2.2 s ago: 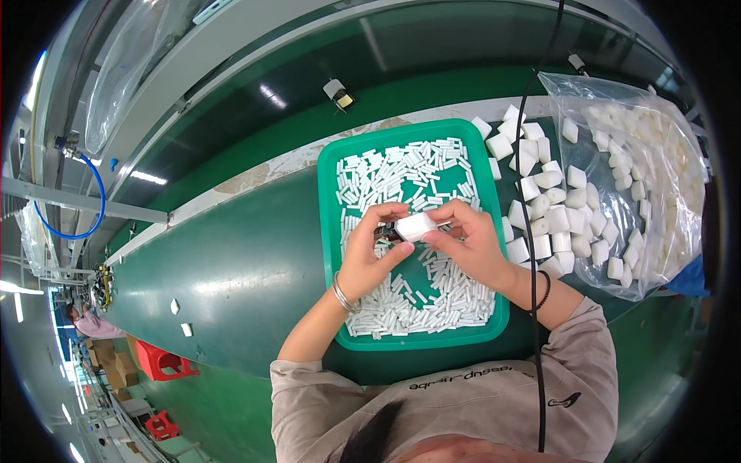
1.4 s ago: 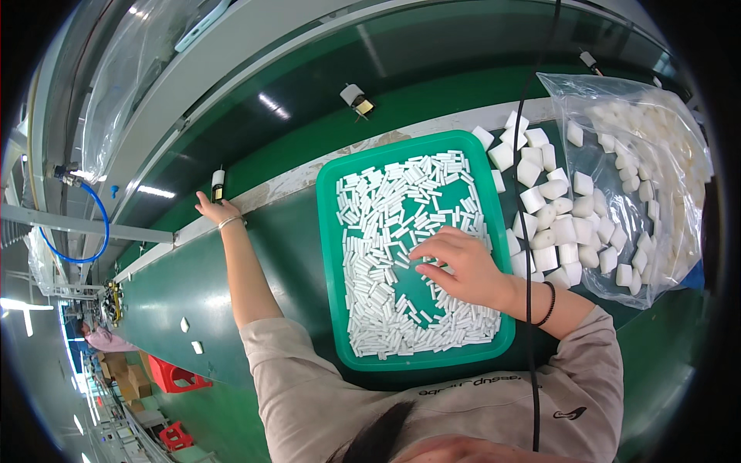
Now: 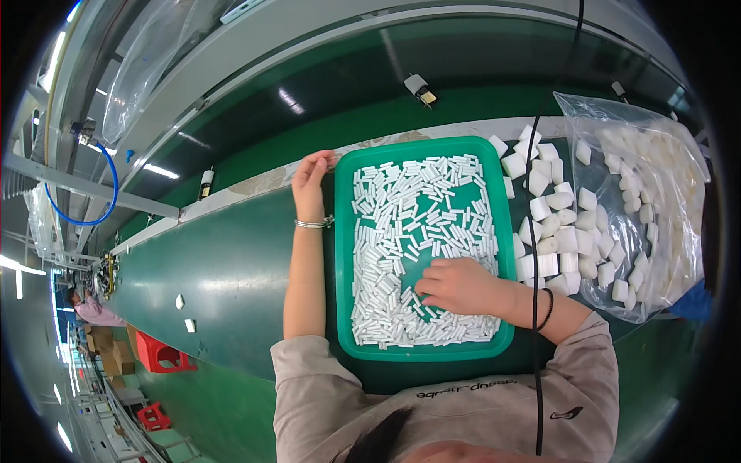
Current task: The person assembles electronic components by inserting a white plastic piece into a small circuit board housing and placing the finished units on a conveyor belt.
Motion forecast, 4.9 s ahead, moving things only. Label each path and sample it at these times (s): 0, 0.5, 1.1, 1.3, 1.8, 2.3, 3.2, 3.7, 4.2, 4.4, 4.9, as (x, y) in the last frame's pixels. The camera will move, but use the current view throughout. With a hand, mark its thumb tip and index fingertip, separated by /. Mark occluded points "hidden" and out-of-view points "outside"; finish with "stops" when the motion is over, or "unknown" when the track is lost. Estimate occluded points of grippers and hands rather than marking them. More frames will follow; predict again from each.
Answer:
left hand: (323, 155)/(329, 149) (270, 167)/(278, 150) (280, 158)/(288, 144) stops
right hand: (429, 301)/(428, 290) (427, 298)/(426, 286) (425, 302)/(423, 291) (426, 304)/(429, 293) (427, 300)/(411, 287) (427, 320)/(397, 292) (427, 298)/(420, 286) (428, 284)/(419, 276) (427, 285)/(419, 274) (426, 288)/(418, 277) (426, 286)/(424, 274)

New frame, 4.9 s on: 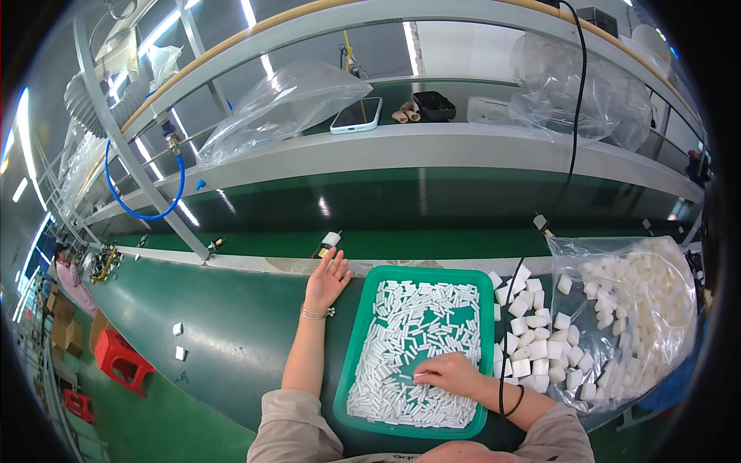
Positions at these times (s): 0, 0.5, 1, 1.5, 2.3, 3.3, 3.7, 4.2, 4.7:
small green circuit board with wire leads: (215, 244) (215, 244) (215, 244) (215, 244) (240, 242) (402, 305) (404, 312) (408, 319) (415, 329)
small white plastic tube: (418, 376) (418, 380) (420, 374) (421, 367) hidden (440, 329) (442, 332) (438, 333) (424, 346)
left hand: (324, 255)/(334, 245) (324, 253)/(336, 244) (318, 254)/(331, 244) (318, 255)/(329, 245) (264, 240)/(258, 229) (404, 321)/(402, 304) (399, 324)/(394, 308) (409, 335)/(403, 317) (418, 352)/(416, 335)
right hand: (418, 379)/(417, 371) (418, 382)/(419, 377) (418, 378)/(418, 374) (425, 367)/(428, 363) (429, 364)/(430, 361) (444, 333)/(444, 327) (446, 334)/(445, 327) (445, 334)/(444, 328) (435, 350)/(438, 341)

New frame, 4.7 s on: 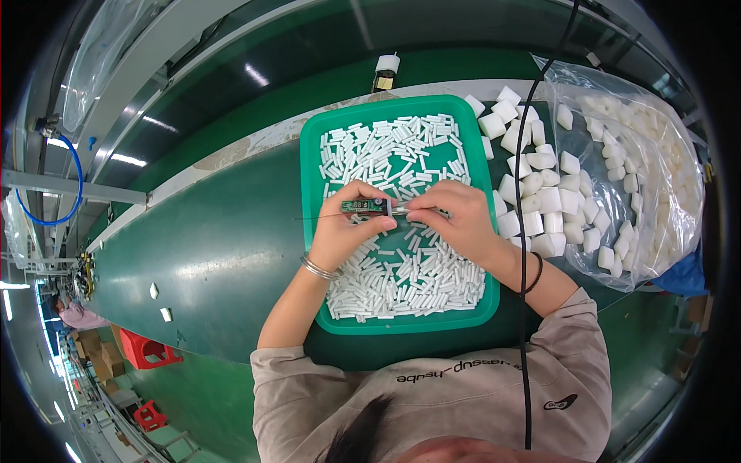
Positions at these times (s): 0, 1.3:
small white plastic tube: (399, 210) (393, 190)
left hand: (394, 219)/(385, 196) (384, 202)/(374, 180)
right hand: (416, 212)/(416, 200) (512, 141)/(517, 124)

